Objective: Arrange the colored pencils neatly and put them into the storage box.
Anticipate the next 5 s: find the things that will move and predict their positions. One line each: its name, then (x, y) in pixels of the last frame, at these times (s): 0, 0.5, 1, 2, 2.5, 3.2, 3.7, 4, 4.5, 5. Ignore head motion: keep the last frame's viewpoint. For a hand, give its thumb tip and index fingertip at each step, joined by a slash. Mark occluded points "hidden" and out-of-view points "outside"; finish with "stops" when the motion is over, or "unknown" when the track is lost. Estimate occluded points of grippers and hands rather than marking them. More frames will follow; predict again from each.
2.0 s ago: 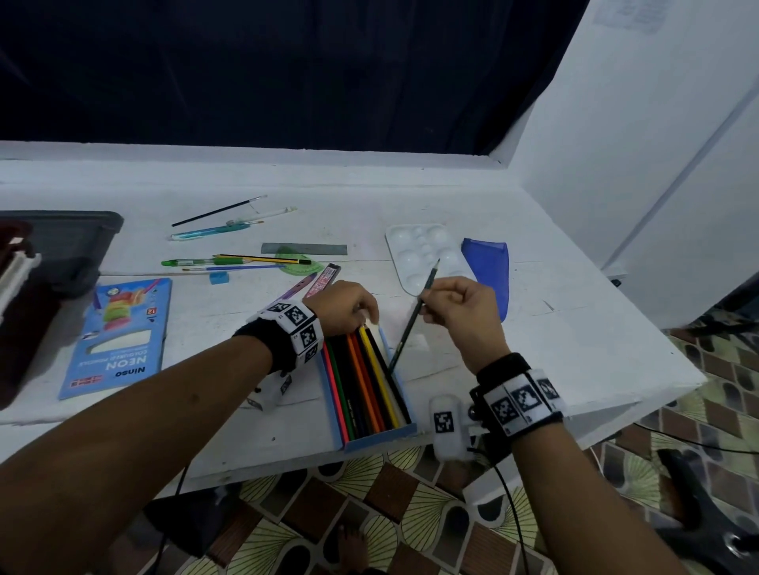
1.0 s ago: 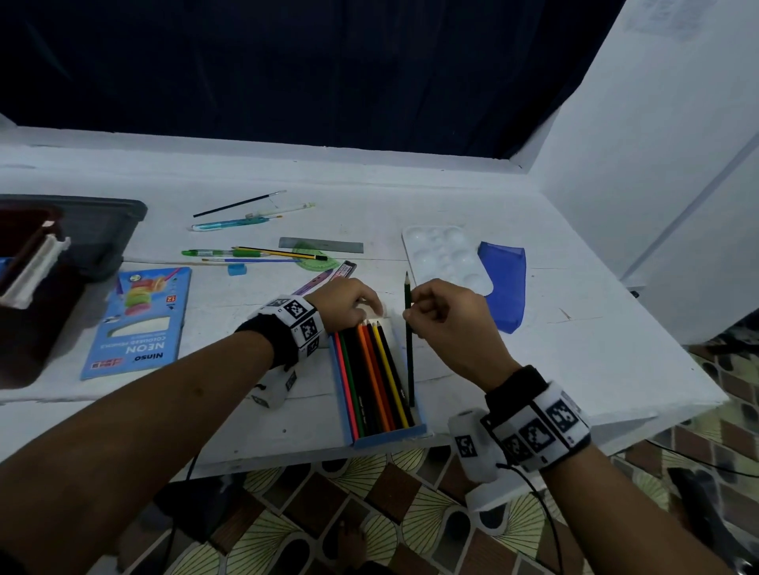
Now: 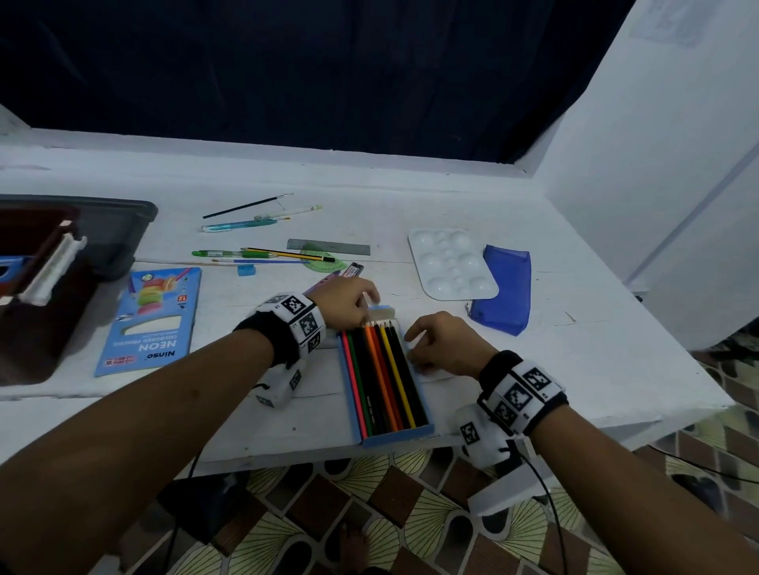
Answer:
blue tray of colored pencils: (383, 377) (384, 377) (378, 378) (371, 366) (355, 361) (396, 372) (395, 373) (404, 374) (404, 377) (395, 379)
blue Ninso neon pencil box: (151, 320) (151, 320) (151, 320) (151, 320) (152, 312) (270, 389) (295, 417) (323, 430) (324, 435) (324, 440)
left hand: (365, 311)/(377, 307) (357, 324)/(375, 326) (342, 353)/(358, 334) (329, 372)/(315, 360) (196, 349)/(186, 321) (246, 443)/(311, 367) (333, 449)/(324, 367) (367, 452)/(339, 397) (372, 462)/(341, 397) (371, 465)/(332, 402)
right hand: (412, 355)/(409, 344) (407, 356)/(404, 340) (410, 423)/(407, 376) (421, 377)/(420, 352) (419, 369)/(408, 346) (426, 416)/(430, 384) (381, 418)/(411, 419) (402, 426)/(408, 443) (402, 435)/(406, 438) (401, 433)/(396, 424)

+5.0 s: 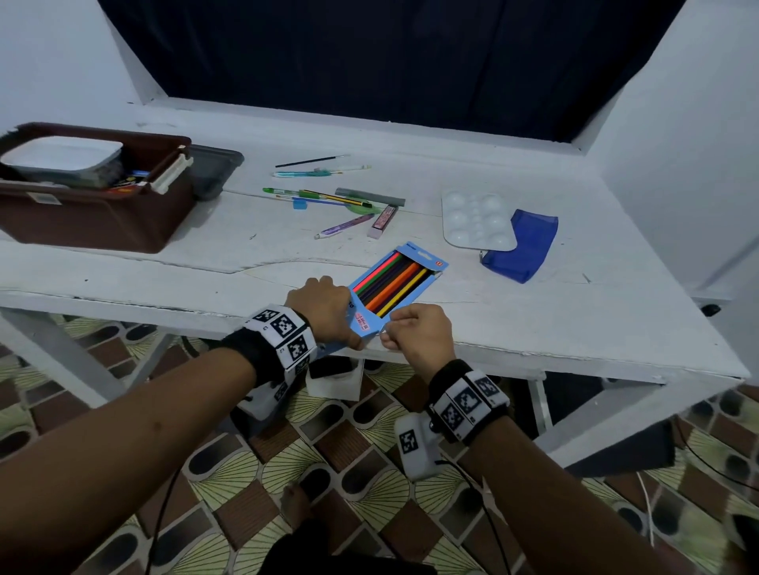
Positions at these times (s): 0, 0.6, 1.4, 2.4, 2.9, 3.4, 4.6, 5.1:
blue tray of colored pencils: (394, 285) (385, 281) (392, 288) (388, 291) (419, 308) (447, 309) hidden hidden
blue Ninso neon pencil box: (332, 322) (295, 311) (295, 310) (303, 293) (356, 305) (383, 311) (415, 319) (420, 330)
left hand: (364, 347)/(345, 301) (333, 344)/(335, 293) (333, 340)/(333, 289) (341, 322)/(343, 276) (393, 343)/(395, 289) (415, 348)/(427, 299) (448, 359)/(460, 301) (434, 314)/(428, 295)
right hand: (392, 328)/(390, 320) (371, 323)/(360, 291) (353, 333)/(347, 291) (367, 300)/(371, 268) (427, 336)/(423, 315) (431, 339)/(425, 321) (473, 341)/(474, 326) (428, 349)/(421, 365)

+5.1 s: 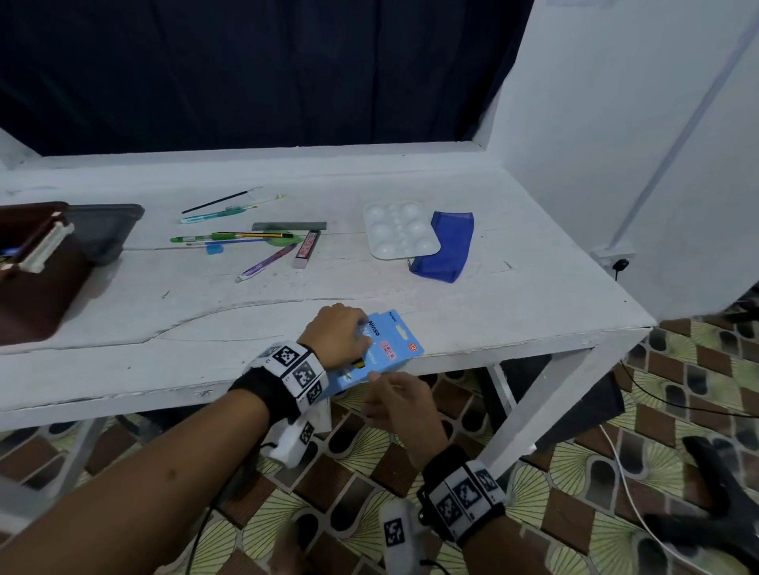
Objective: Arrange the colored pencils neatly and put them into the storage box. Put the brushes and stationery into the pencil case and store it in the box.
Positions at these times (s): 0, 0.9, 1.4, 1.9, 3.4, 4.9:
blue Ninso neon pencil box: (362, 354) (33, 156) outside outside outside outside
blue mesh pencil case: (447, 247) (447, 247) (447, 247) (447, 247) (447, 247) (360, 221)
left hand: (372, 335)/(364, 316) outside outside outside (213, 204)/(225, 202) (324, 210)/(330, 222)
right hand: (371, 374)/(370, 390) (53, 142)/(43, 141) outside outside (308, 230)/(306, 239) (366, 210)/(362, 205)

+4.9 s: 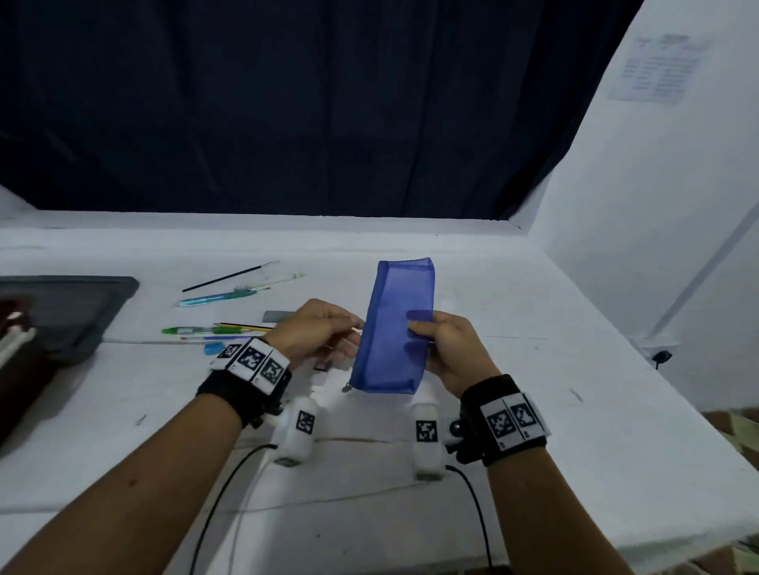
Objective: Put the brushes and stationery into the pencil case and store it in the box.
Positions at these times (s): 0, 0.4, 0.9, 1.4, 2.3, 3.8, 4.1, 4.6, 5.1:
blue mesh pencil case: (395, 326) (258, 366) (135, 378) (144, 399) (181, 394) (135, 405) (127, 402) (164, 382) (172, 375)
purple pen: hidden hidden hidden hidden (253, 390) (249, 319) (254, 305) (225, 334) hidden
yellow and black striped pencil: (247, 326) (247, 326) (247, 326) (247, 326) (247, 326) (231, 322) (233, 303) (211, 320) hidden
left hand: (356, 319)/(361, 332) (238, 339)/(253, 352) (144, 374)/(146, 374) (120, 388)/(138, 365) (183, 361)/(193, 349) (158, 390)/(158, 366) (146, 375)/(150, 349) (175, 365)/(187, 328) (197, 352)/(204, 321)
right hand: (409, 323)/(404, 315) (279, 366)/(273, 354) (179, 366)/(203, 360) (219, 387)/(203, 397) (240, 370)/(236, 363) (260, 323)/(263, 321) (251, 312)/(259, 312) (212, 329)/(215, 333) (201, 380)/(192, 377)

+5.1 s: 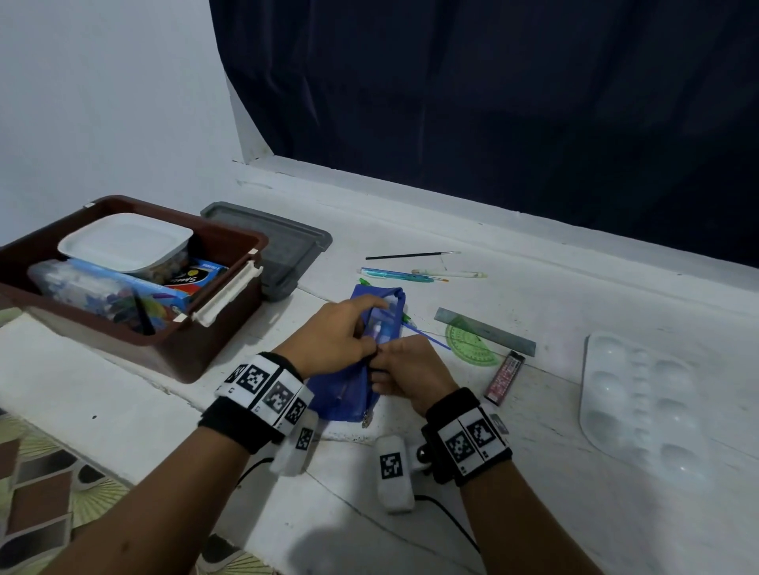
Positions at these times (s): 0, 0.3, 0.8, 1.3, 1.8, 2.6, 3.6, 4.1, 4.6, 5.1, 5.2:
blue mesh pencil case: (356, 356) (357, 356) (356, 354) (350, 350) (336, 348) (336, 351) (339, 357) (339, 356) (335, 348) stops
pink pencil lead case: (504, 378) (504, 378) (495, 391) (471, 358) (402, 330) (362, 320) (359, 330) hidden hidden hidden hidden
gray metal ruler: (485, 332) (485, 332) (485, 332) (485, 332) (485, 332) (485, 332) (485, 332) (475, 327) (441, 312) (417, 342) (415, 340)
left hand: (378, 336)/(392, 305) (367, 341)/(388, 307) (371, 337)/(389, 306) (361, 331)/(372, 300) (336, 326)/(341, 294) (343, 333)/(348, 299) (351, 337)/(358, 306) (356, 339)/(363, 309) (342, 327)/(349, 297) (336, 328)/(342, 298) (336, 328)/(342, 298)
right hand: (373, 364)/(368, 360) (422, 342)/(418, 354) (486, 350)/(514, 354) (450, 352)/(468, 339) (387, 336)/(393, 323) (347, 296)/(359, 297) (374, 330)/(351, 319) (466, 318)/(473, 311) (440, 307)/(441, 308) (415, 343)/(422, 325) (414, 345)/(420, 328)

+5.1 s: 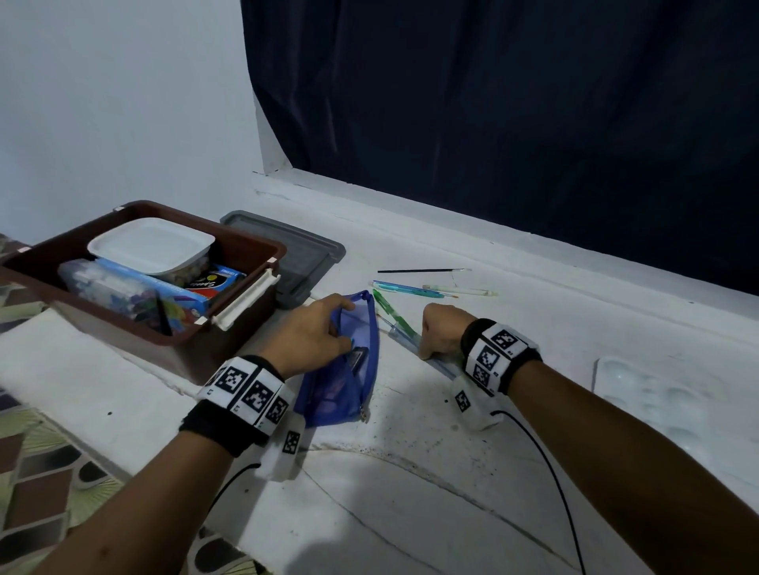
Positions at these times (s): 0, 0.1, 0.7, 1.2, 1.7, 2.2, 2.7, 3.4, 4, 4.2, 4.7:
gray metal ruler: (427, 356) (426, 355) (427, 355) (360, 345) hidden hidden hidden hidden hidden hidden hidden
green pen: (395, 314) (395, 314) (395, 314) (395, 314) (395, 314) (395, 314) (392, 316) (392, 356) (350, 378) hidden hidden
thin blue paintbrush: (409, 340) (409, 340) (409, 340) (409, 340) (408, 355) (407, 368) (391, 315) (411, 351) (361, 390) hidden hidden
left hand: (348, 338)/(355, 309) (348, 339)/(355, 309) (350, 341)/(358, 309) (348, 343)/(356, 312) (347, 353)/(358, 317) (347, 353)/(359, 318) (344, 353)/(355, 318) (348, 351)/(359, 319) (357, 358)/(367, 321) (353, 357)/(365, 320) (353, 354)/(360, 319)
right hand: (424, 357)/(432, 340) (423, 360)/(430, 343) (425, 354)/(428, 347) (372, 337)/(374, 346) (359, 349)/(362, 361) (409, 362)/(410, 357) (394, 325)/(406, 306) (412, 349)/(415, 353) (359, 363)/(361, 363) (358, 365)/(352, 367) (361, 372)/(344, 381)

